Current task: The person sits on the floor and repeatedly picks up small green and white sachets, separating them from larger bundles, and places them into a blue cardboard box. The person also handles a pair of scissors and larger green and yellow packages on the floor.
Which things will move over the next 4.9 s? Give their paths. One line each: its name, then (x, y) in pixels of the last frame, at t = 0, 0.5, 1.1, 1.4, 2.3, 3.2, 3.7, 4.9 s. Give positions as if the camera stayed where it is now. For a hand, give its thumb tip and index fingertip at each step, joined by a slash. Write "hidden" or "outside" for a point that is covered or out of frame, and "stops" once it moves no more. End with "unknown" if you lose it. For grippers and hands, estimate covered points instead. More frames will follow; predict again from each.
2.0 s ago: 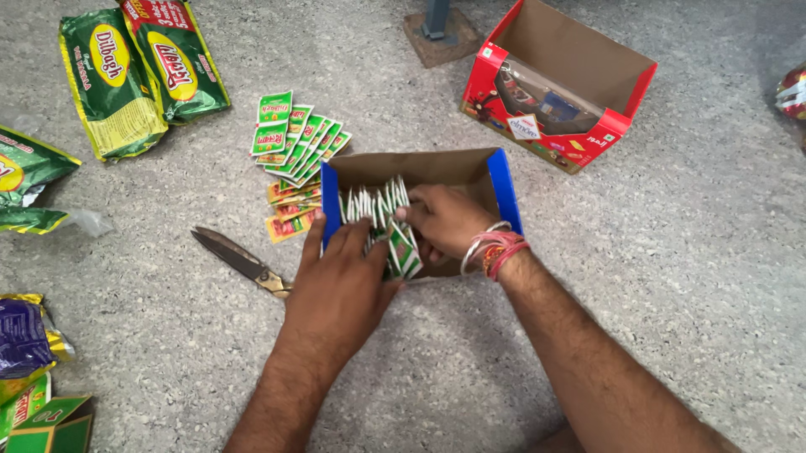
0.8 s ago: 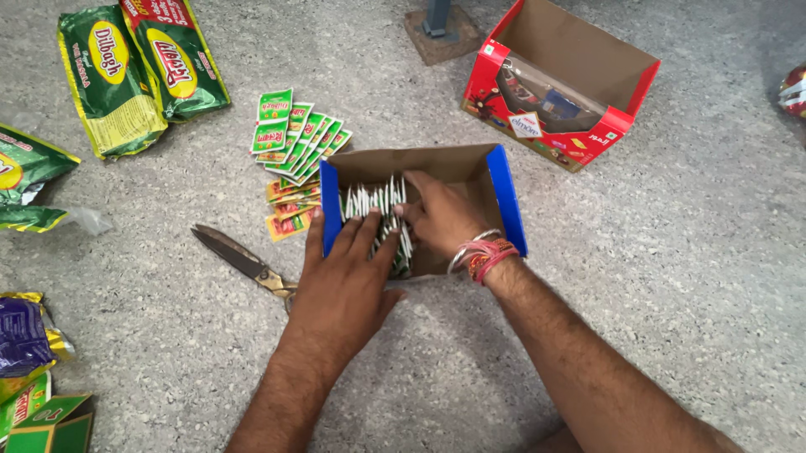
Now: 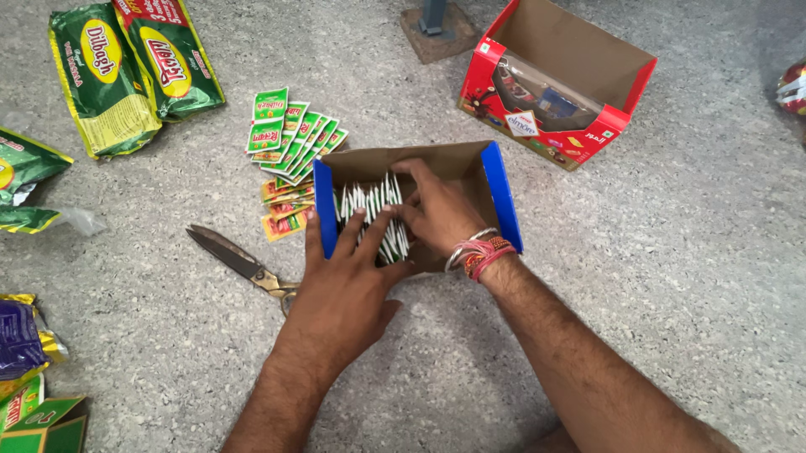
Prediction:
row of green and white sachets: (375, 218) (375, 218) (377, 221) (375, 220) (377, 215) (373, 226) (363, 223) (358, 219)
bunch of green and white sachets: (292, 133) (292, 133) (292, 133) (292, 133) (292, 133) (292, 133) (292, 133) (271, 141)
left hand: (390, 313)/(409, 268) (389, 315)/(401, 275) (377, 300)/(374, 272) (368, 302)/(369, 250) (381, 281)/(369, 272) (392, 314)/(415, 227) (379, 303)/(394, 255) (389, 290)/(391, 258)
right hand: (397, 210)/(399, 168) (390, 210)/(403, 165) (404, 271)/(403, 170) (395, 264)/(409, 165) (404, 222)/(396, 189) (417, 228)/(391, 216) (402, 192)/(403, 181) (326, 156)/(253, 135)

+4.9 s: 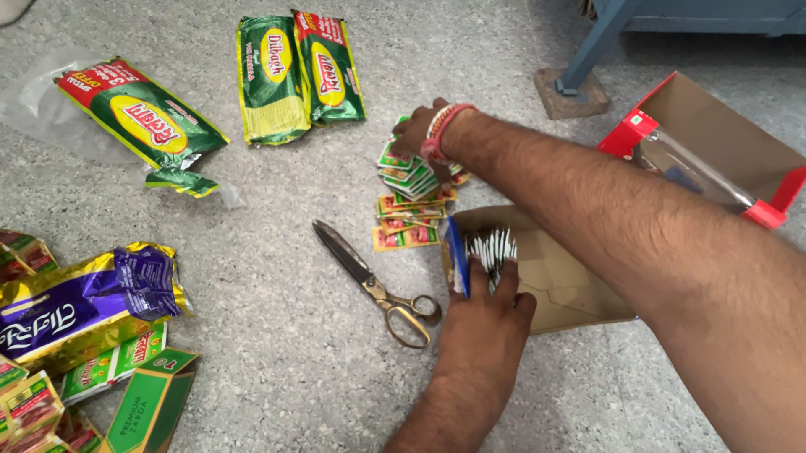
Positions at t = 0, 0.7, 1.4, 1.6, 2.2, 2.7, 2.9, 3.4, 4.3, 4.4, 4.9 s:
row of green and white sachets: (491, 254) (495, 256) (501, 267) (498, 263) (504, 262) (502, 266) (500, 264) (506, 264) (497, 259) stops
bunch of green and white sachets: (408, 164) (396, 137) (565, 257) (563, 260) (534, 270) (533, 271) (535, 269) (548, 266) (535, 259) (533, 258) (527, 259)
left hand: (509, 329)/(517, 299) (514, 331)/(523, 300) (507, 335)/(534, 297) (499, 333)/(521, 303) (505, 351)/(524, 276) (512, 360)/(529, 287) (525, 339)/(530, 322) (524, 359)/(525, 330) (543, 357)/(536, 325) (543, 346)/(529, 317) (523, 345)/(523, 306)
right hand: (455, 188)/(392, 155) (413, 128)/(414, 126) (570, 264)/(600, 247) (566, 277)/(598, 256) (540, 270)/(542, 244) (549, 257)/(545, 229) (547, 265)/(545, 237) (547, 327)/(552, 230) (545, 307)/(558, 224) (541, 308)/(558, 223) (527, 318)/(550, 225)

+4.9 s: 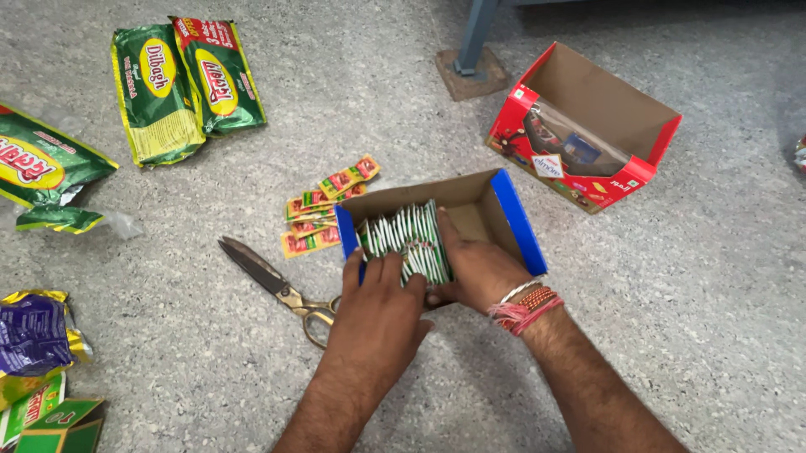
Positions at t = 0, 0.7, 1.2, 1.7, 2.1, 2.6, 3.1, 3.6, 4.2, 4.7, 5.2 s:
blue cardboard box: (440, 243) (438, 244) (429, 269) (421, 285) (422, 293) stops
row of green and white sachets: (390, 245) (388, 246) (379, 258) (375, 271) (373, 295) (380, 297) stops
bunch of orange and red sachets: (322, 208) (322, 208) (322, 208) (322, 208) (322, 208) (310, 221) (297, 218) (296, 212) (292, 195) (283, 181) (300, 167)
left hand: (425, 328)/(420, 291) (430, 336)/(445, 264) (416, 334)/(422, 307) (420, 327)/(428, 302) (430, 337)/(436, 312) (433, 337)/(438, 299) (432, 337)/(438, 302) (429, 336)/(439, 290) (429, 348)/(432, 305) (430, 337)/(434, 307) (433, 341)/(438, 306)
right hand: (435, 300)/(446, 207) (439, 298)/(436, 215) (433, 318)/(424, 242) (451, 283)/(429, 242) (352, 209)/(345, 159) (325, 240)/(310, 162) (302, 264)/(305, 180) (313, 246)/(309, 185) (318, 222)/(306, 182) (308, 193)/(298, 168) (315, 178)/(318, 159)

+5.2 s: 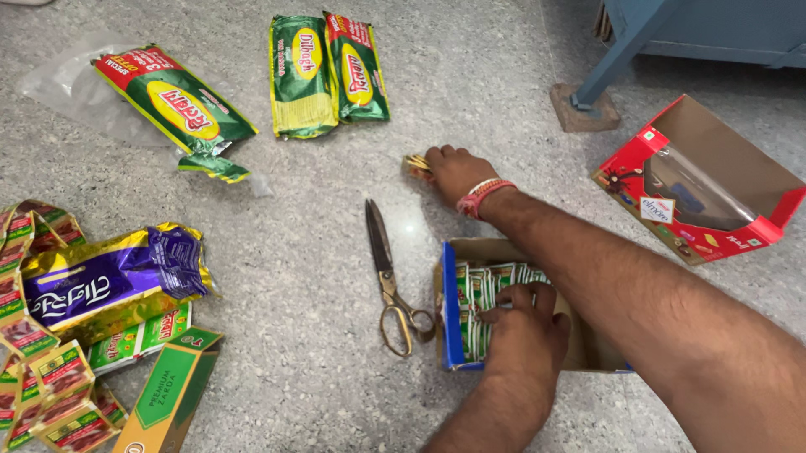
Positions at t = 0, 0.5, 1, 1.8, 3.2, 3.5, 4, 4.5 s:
blue cardboard box: (533, 306) (533, 306) (533, 306) (533, 306) (533, 306) (533, 306) (554, 314) (535, 244)
row of green and white sachets: (484, 303) (478, 301) (478, 291) (506, 283) (498, 293) (497, 290) (532, 317) (532, 317)
bunch of orange and red sachets: (419, 166) (591, 226) (555, 276) (561, 297) (590, 287) (616, 309) stops
left hand: (535, 353)/(542, 320) (530, 339)/(535, 320) (521, 369)/(537, 302) (549, 359)/(569, 291) (543, 359)/(574, 293) (542, 335)/(559, 292) (518, 305)/(510, 267) (484, 263)/(466, 226)
right hand: (432, 179)/(438, 162) (572, 225)/(591, 197) (573, 304)/(579, 268) (558, 325)/(568, 270) (583, 328)/(580, 295) (564, 343)/(565, 291) (644, 301)/(657, 265) (626, 268)/(646, 245)

